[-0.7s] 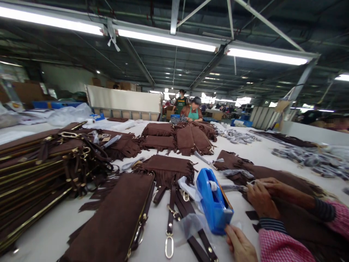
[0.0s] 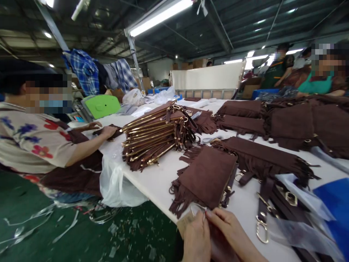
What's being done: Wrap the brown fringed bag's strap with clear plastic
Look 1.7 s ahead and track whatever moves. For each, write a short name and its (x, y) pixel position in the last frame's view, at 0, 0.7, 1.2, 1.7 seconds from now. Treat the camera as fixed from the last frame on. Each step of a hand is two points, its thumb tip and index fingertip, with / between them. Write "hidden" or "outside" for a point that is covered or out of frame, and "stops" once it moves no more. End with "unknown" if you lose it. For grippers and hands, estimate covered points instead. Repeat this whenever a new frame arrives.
strap in clear plastic sleeve: (197, 211) (206, 216) (206, 231) (206, 228)
left hand: (202, 218)/(208, 222) (201, 217)/(205, 227) (210, 217)/(208, 225) (210, 214)/(208, 221)
right hand: (206, 211)/(213, 226) (212, 219)/(216, 229) (213, 215)/(215, 222) (211, 214)/(210, 220)

